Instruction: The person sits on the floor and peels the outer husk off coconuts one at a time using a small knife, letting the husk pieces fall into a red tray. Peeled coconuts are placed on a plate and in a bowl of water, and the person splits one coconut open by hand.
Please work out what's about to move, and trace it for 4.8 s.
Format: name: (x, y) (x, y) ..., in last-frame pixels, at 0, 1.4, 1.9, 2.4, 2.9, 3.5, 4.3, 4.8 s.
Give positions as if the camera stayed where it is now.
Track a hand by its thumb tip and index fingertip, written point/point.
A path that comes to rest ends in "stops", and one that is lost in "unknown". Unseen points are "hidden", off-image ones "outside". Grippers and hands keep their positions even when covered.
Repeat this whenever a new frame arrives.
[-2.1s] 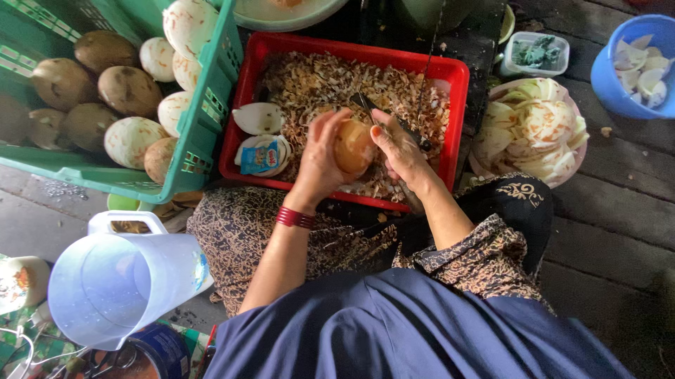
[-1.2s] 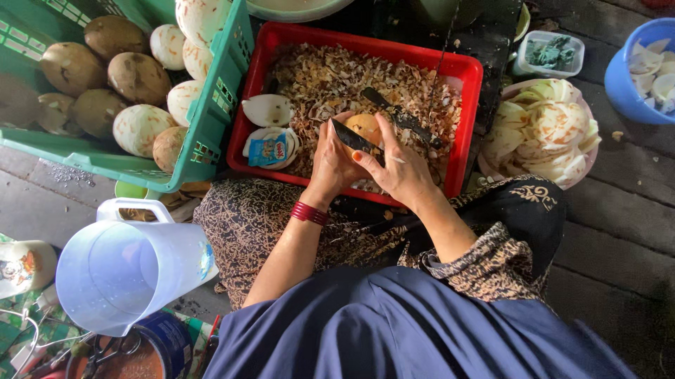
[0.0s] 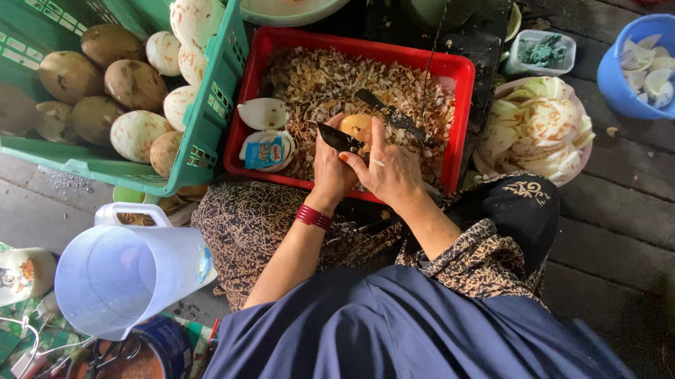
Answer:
knife with dark blade and wooden handle: (359, 148) (361, 138) (371, 154) (368, 154) (391, 145) (402, 159) (373, 152) (401, 151)
left hand: (367, 151)/(344, 117) (375, 145)/(345, 113) (370, 151)/(345, 114) (367, 151)/(344, 116) (378, 168)/(345, 115) stops
right hand: (344, 156)/(377, 118) (347, 140)/(373, 113) (356, 160)/(381, 113) (353, 159)/(379, 114) (387, 117)/(383, 133) (399, 114)/(396, 122) (359, 151)/(383, 108) (397, 107)/(401, 97)

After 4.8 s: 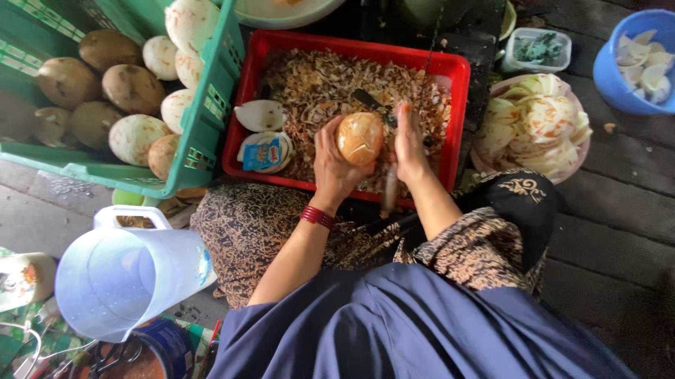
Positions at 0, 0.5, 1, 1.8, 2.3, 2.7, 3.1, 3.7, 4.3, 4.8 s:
tan shelled coconut: (360, 138) (354, 142) (354, 137) (345, 135) (350, 131) (350, 134) (356, 136) (352, 141) stops
knife with dark blade and wooden handle: (398, 149) (394, 162) (366, 145) (357, 156) (359, 148) (360, 155) (392, 147) (436, 54) (447, 25) outside
left hand: (373, 163)/(339, 116) (375, 172)/(334, 113) (374, 163)/(341, 115) (362, 151)/(332, 113) (370, 152)/(335, 114) (365, 152)/(334, 114) (371, 155)/(339, 110) (444, 213)/(434, 170) (496, 265)/(534, 243) (456, 310)/(482, 270)
right hand: (393, 106)/(397, 96) (380, 123)/(373, 123) (355, 144)/(378, 118) (343, 163)/(367, 114) (353, 149)/(372, 108) (350, 165)/(376, 122) (385, 96)/(381, 107) (471, 10)/(420, 17) outside outside

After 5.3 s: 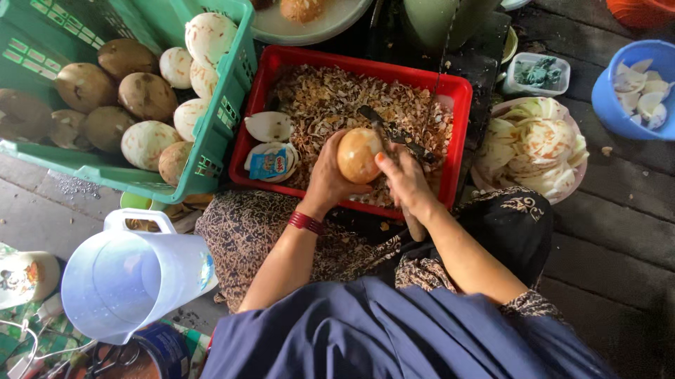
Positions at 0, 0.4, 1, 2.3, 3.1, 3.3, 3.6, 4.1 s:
knife with dark blade and wooden handle: (397, 177) (368, 168) (396, 166) (372, 169) (375, 166) (385, 155) (393, 157) (371, 172)
right hand: (378, 152)/(378, 145) (358, 176)/(375, 134) (391, 137)/(374, 140) (360, 170)/(382, 129) (361, 175)/(384, 141) (367, 152)/(385, 131) (383, 143)/(386, 129) (359, 181)/(384, 131)

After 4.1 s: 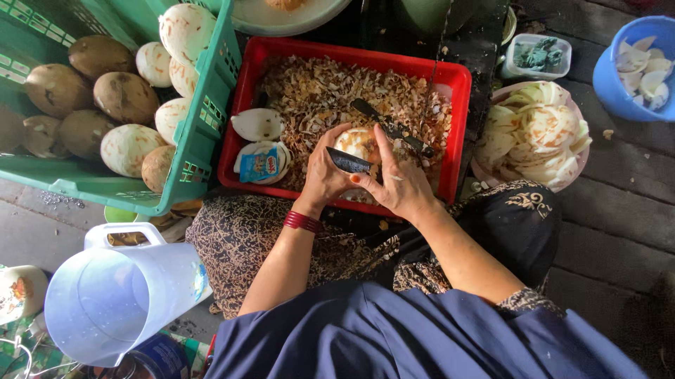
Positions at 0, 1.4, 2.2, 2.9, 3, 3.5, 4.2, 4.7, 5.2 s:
knife with dark blade and wooden handle: (368, 168) (392, 148) (390, 159) (364, 158) (367, 137) (373, 159) (367, 161) (390, 167) (369, 159)
right hand: (355, 179)/(380, 125) (375, 125)/(378, 130) (370, 123)/(363, 128) (351, 156)/(374, 126) (360, 138)/(373, 134) (357, 163)/(378, 127) (352, 162)/(375, 121) (376, 125)/(375, 137) (353, 162)/(378, 123)

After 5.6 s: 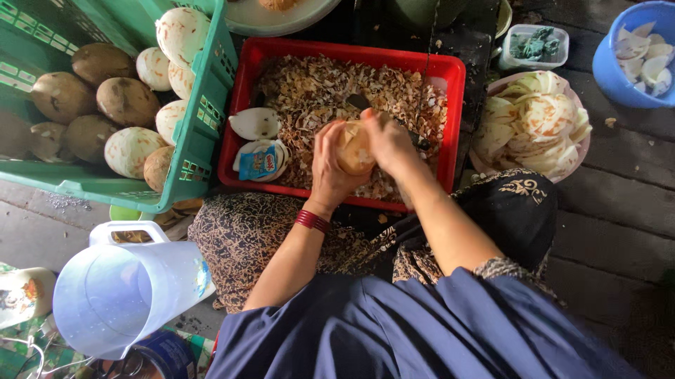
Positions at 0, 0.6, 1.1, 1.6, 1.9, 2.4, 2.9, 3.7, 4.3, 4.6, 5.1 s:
knife with dark blade and wooden handle: (388, 145) (387, 150) (364, 152) (366, 152) (368, 133) (396, 167) (394, 162) (381, 146) (391, 149) (368, 152) (365, 142)
right hand: (366, 115)/(380, 119) (371, 122)/(374, 133) (353, 156)/(371, 112) (358, 150)/(377, 117) (360, 136)/(377, 132) (384, 128)/(374, 140) (383, 126)/(372, 139) (373, 141)/(374, 118) (376, 113)/(375, 135) (360, 156)/(371, 119) (353, 148)/(371, 127)

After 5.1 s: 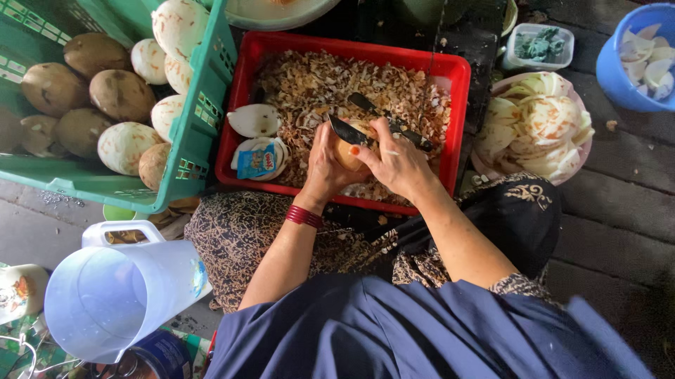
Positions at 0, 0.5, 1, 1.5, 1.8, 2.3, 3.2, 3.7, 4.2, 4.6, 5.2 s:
knife with dark blade and wooden handle: (367, 142) (373, 148) (369, 139) (372, 145) (369, 148) (369, 147) (367, 140) (374, 135) (369, 151) (378, 144) (385, 144)
left hand: (372, 168)/(346, 120) (374, 171)/(340, 121) (373, 170)/(351, 120) (372, 170)/(332, 114) (369, 170)/(339, 116) (371, 166)/(328, 117) (372, 168)/(338, 119) (372, 164)/(339, 119) (371, 170)/(341, 122) (373, 171)/(339, 120) (373, 179)/(349, 127)
right hand: (354, 148)/(373, 127) (373, 146)/(374, 126) (366, 138)/(380, 136) (369, 148)/(375, 122) (362, 152)/(377, 127) (365, 151)/(375, 122) (361, 139)/(381, 123) (359, 131)/(371, 132) (360, 152)/(377, 126) (369, 138)/(376, 114) (372, 116)/(367, 126)

